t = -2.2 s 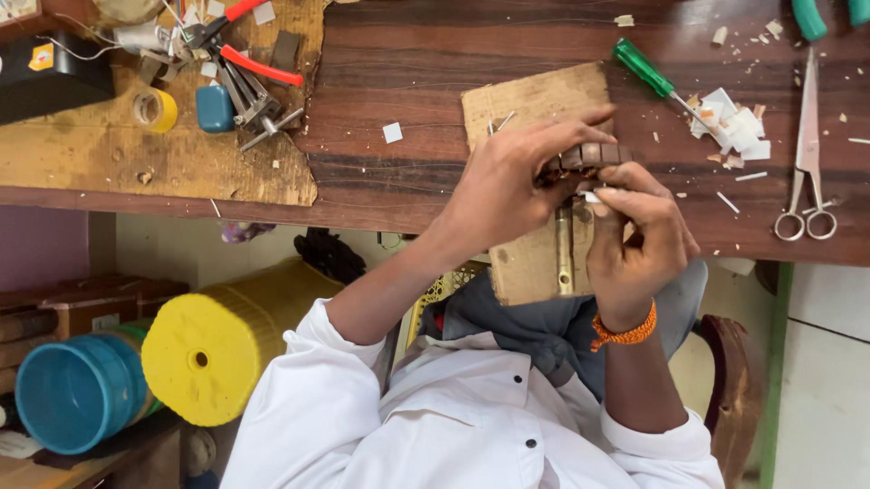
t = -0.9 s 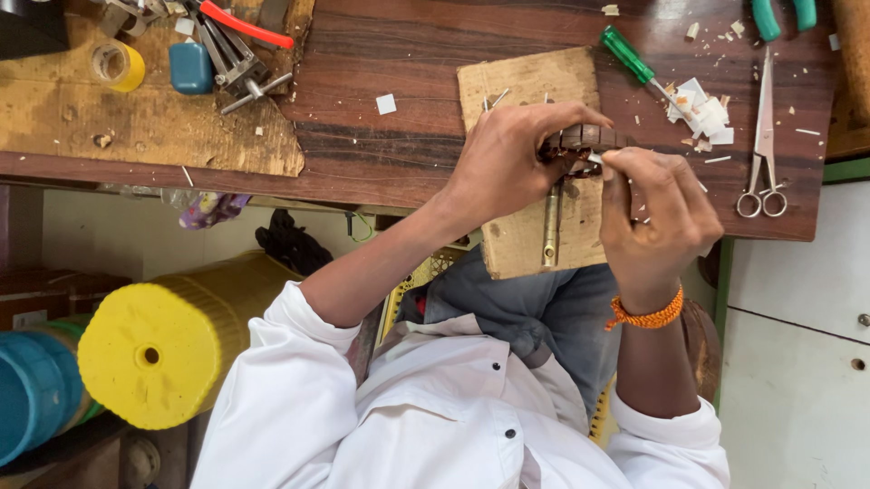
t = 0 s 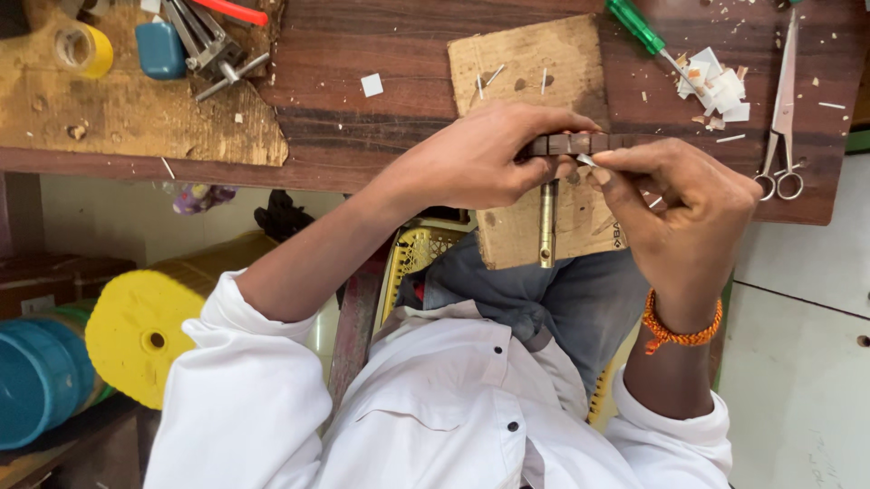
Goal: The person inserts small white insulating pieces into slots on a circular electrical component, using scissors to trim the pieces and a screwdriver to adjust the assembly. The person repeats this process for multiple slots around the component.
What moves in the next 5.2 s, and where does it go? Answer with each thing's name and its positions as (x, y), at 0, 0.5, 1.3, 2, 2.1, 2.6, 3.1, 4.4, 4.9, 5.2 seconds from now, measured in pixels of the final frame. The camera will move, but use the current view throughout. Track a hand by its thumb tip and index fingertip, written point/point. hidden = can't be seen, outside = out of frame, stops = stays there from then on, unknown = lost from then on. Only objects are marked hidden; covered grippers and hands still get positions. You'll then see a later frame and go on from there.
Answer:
round copper-wound stator with shaft: (568, 145) (575, 157) (568, 156) (590, 123) (594, 119) (600, 112) (598, 116) (595, 132) (596, 125) (598, 124)
small white insulating piece: (587, 160) (595, 176) (580, 166) (605, 137) (609, 134) hidden hidden hidden hidden hidden
left hand: (545, 164)/(596, 124) (574, 180)/(587, 156) (582, 177)/(580, 154) (587, 150)/(590, 136) (592, 146)/(585, 139) (603, 138)/(593, 123) (592, 141)/(578, 136) (597, 156)/(585, 97) (600, 149)/(586, 95) (600, 148)/(591, 99)
right hand: (606, 165)/(613, 152) (613, 183)/(614, 174) (608, 182)/(591, 168) (621, 145)/(615, 136) (625, 140)/(615, 132) (634, 154)/(623, 129) (622, 142)/(610, 129) (592, 153)/(622, 98) (602, 144)/(623, 97) (615, 135)/(629, 96)

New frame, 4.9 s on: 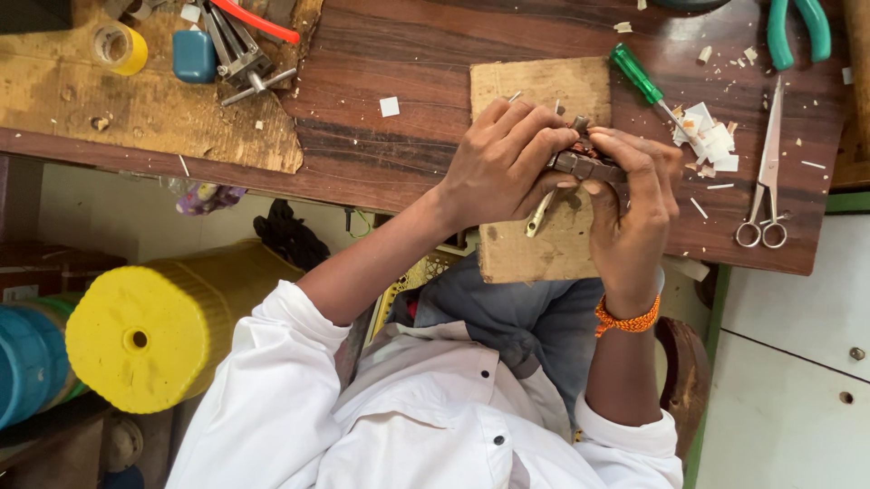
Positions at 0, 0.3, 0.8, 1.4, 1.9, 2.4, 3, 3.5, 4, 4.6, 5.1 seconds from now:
round copper-wound stator with shaft: (575, 159) (576, 158) (577, 153) (580, 138) (588, 137) (599, 132) (566, 126) (551, 128) stops
small white insulating piece: hidden hidden hidden hidden hidden hidden (732, 160) (703, 236) (670, 324) (630, 324) (588, 280)
steel scissors: (768, 173) (768, 173) (768, 173) (768, 173) (768, 173) (768, 173) (768, 173) (768, 173) (768, 173) (745, 167) (732, 219)
left hand: (577, 180)/(567, 131) (577, 179)/(572, 135) (577, 195)/(576, 131) (584, 168)/(570, 127) (582, 172)/(590, 122) (595, 155)/(594, 109) (558, 174)/(592, 100) (576, 290)/(601, 261) (649, 333)/(673, 306) (619, 330)/(642, 313) (595, 293)/(593, 280)
right hand: (578, 174)/(599, 137) (589, 168)/(604, 136) (585, 163)/(617, 121) (595, 148)/(618, 124) (613, 160)/(642, 137) (686, 165)/(690, 137) (725, 165)/(740, 151) (745, 230)/(750, 226) (673, 323)/(689, 328) (741, 235)/(767, 227) (708, 272)/(772, 237)

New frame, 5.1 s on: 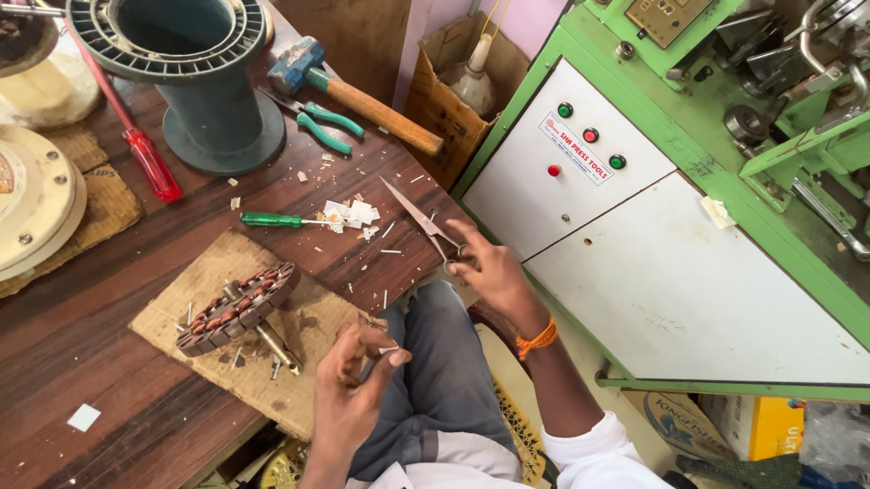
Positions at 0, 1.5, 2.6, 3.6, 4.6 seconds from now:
small white insulating piece: (387, 350) (403, 295) (419, 331) (397, 321) (373, 315)
steel scissors: (430, 227) (428, 320) (484, 283) (459, 288) (400, 334)
left hand: (399, 352)/(391, 346) (397, 287)/(397, 283) (417, 343)/(400, 282) (400, 335)/(396, 309) (367, 307)/(367, 306)
right hand: (450, 266)/(452, 219) (456, 409)/(423, 368) (433, 331)/(434, 307) (407, 321)/(429, 304) (440, 423)/(407, 379)

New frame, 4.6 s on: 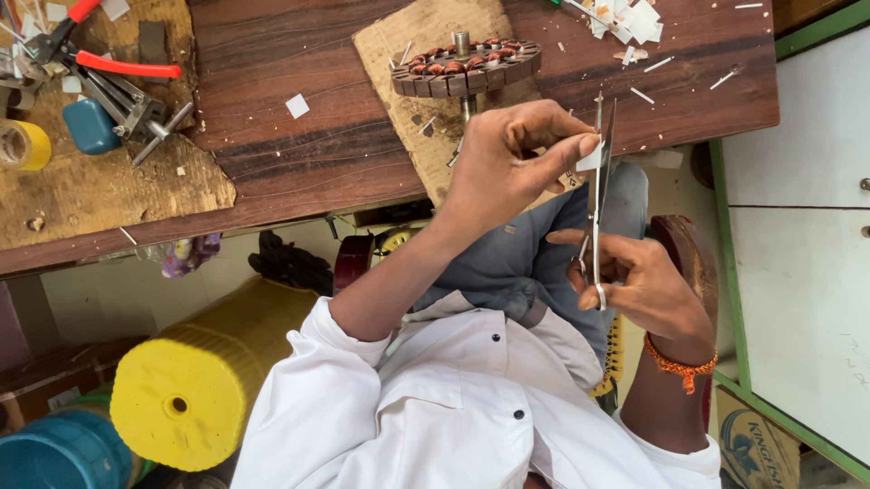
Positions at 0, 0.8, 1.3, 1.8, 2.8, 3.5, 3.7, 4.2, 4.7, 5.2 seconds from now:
small white insulating piece: (590, 158) (611, 106) (630, 131) (616, 151) (604, 135) (628, 205) (647, 226) (615, 182) (616, 170) (540, 150)
steel scissors: (598, 197) (648, 193) (635, 201) (618, 208) (785, 199) (780, 210) (798, 220) (618, 219) (622, 213) (768, 50)
left hand: (591, 144)/(587, 143) (597, 98)/(599, 98) (613, 136)/(619, 104) (603, 147)/(607, 134) (589, 141)/(596, 143) (621, 224)/(626, 200) (623, 230)/(649, 208) (613, 173)/(610, 165) (612, 158)/(614, 156) (523, 155)/(519, 150)
right hand: (572, 306)/(558, 245) (593, 268)/(593, 240) (579, 291)/(572, 239) (577, 312)/(573, 262) (685, 239)/(677, 191) (636, 211)/(669, 197) (646, 226)/(674, 213) (589, 318)/(573, 262) (586, 304)/(584, 275) (730, 122)/(761, 66)

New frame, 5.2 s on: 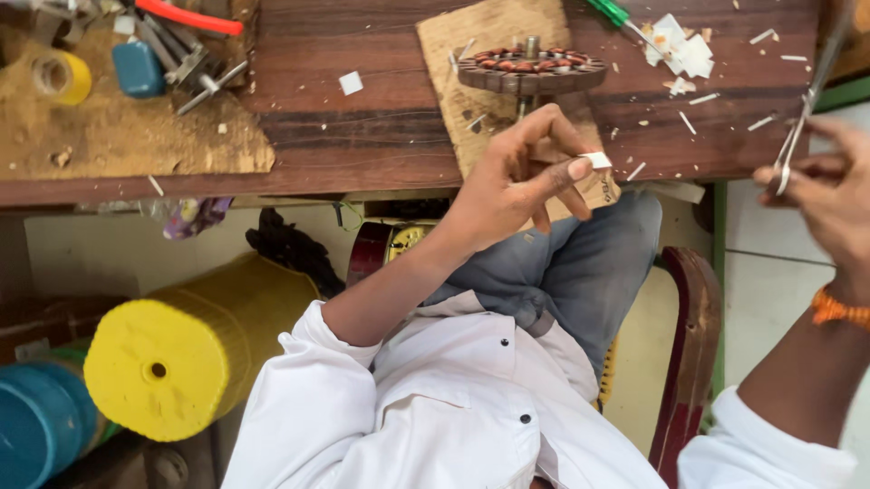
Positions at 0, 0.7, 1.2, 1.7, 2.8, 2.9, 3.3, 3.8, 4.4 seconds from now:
small white insulating piece: (597, 160) (591, 185) (619, 208) (623, 215) (580, 191) (578, 199) (601, 199) (590, 189) (574, 179)
steel scissors: (809, 102) (762, 82) stops
left hand: (580, 163)/(574, 158) (578, 190)/(577, 182) (605, 212)/(612, 202) (607, 221)/(612, 211) (569, 198)/(577, 178) (569, 209)/(573, 187) (589, 207)/(599, 180) (569, 195)/(587, 170) (572, 189)/(579, 164)
right hand: (761, 165)/(797, 117) (591, 182)/(602, 173) (624, 202)/(635, 199) (626, 207)/(629, 201) (581, 187)/(597, 191) (576, 199)/(596, 200) (596, 189)/(620, 199) (588, 191)/(600, 189) (574, 182)/(591, 176)

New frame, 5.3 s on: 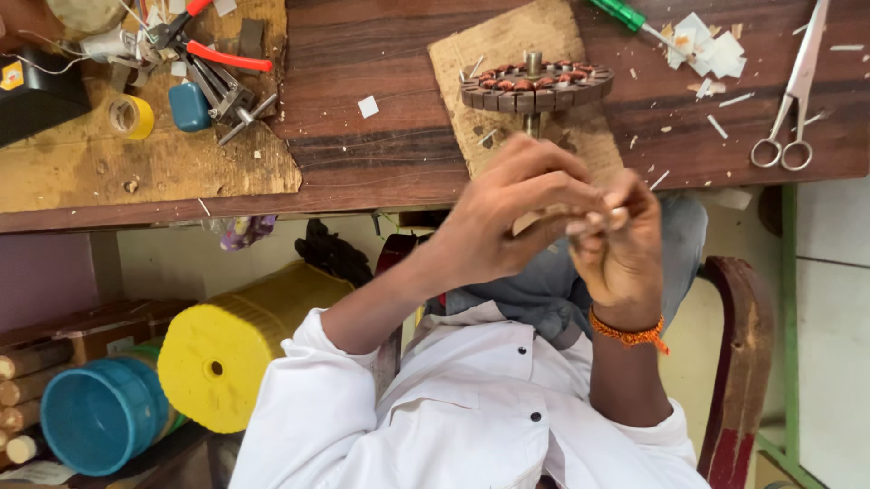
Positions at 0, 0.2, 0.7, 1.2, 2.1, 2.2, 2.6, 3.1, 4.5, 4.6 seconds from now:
round copper-wound stator with shaft: (536, 87) (538, 87) (541, 78) (537, 94) (527, 81) (526, 83) (531, 93) (528, 103) (560, 106) (557, 96)
small white insulating piece: (602, 213) (651, 188) (589, 132) (566, 114) (569, 76) (561, 81) (554, 97) (557, 112) (565, 109) hidden
left hand: (572, 220)/(593, 200) (533, 148)/(547, 92) (526, 99)/(538, 40) (545, 116)/(558, 48) (550, 94)/(554, 49) (547, 100)/(554, 54) (553, 109)/(557, 64) (547, 121)/(577, 65) (569, 129)/(561, 101) (564, 122)/(559, 94)
right hand: (617, 212)/(609, 206) (649, 198)/(656, 186) (591, 124)/(610, 123) (569, 109)/(589, 108) (579, 75)/(594, 72) (573, 84)/(580, 76) (572, 90)/(573, 92) (569, 110)/(580, 97) (578, 110)/(567, 104) (584, 100)/(565, 96)

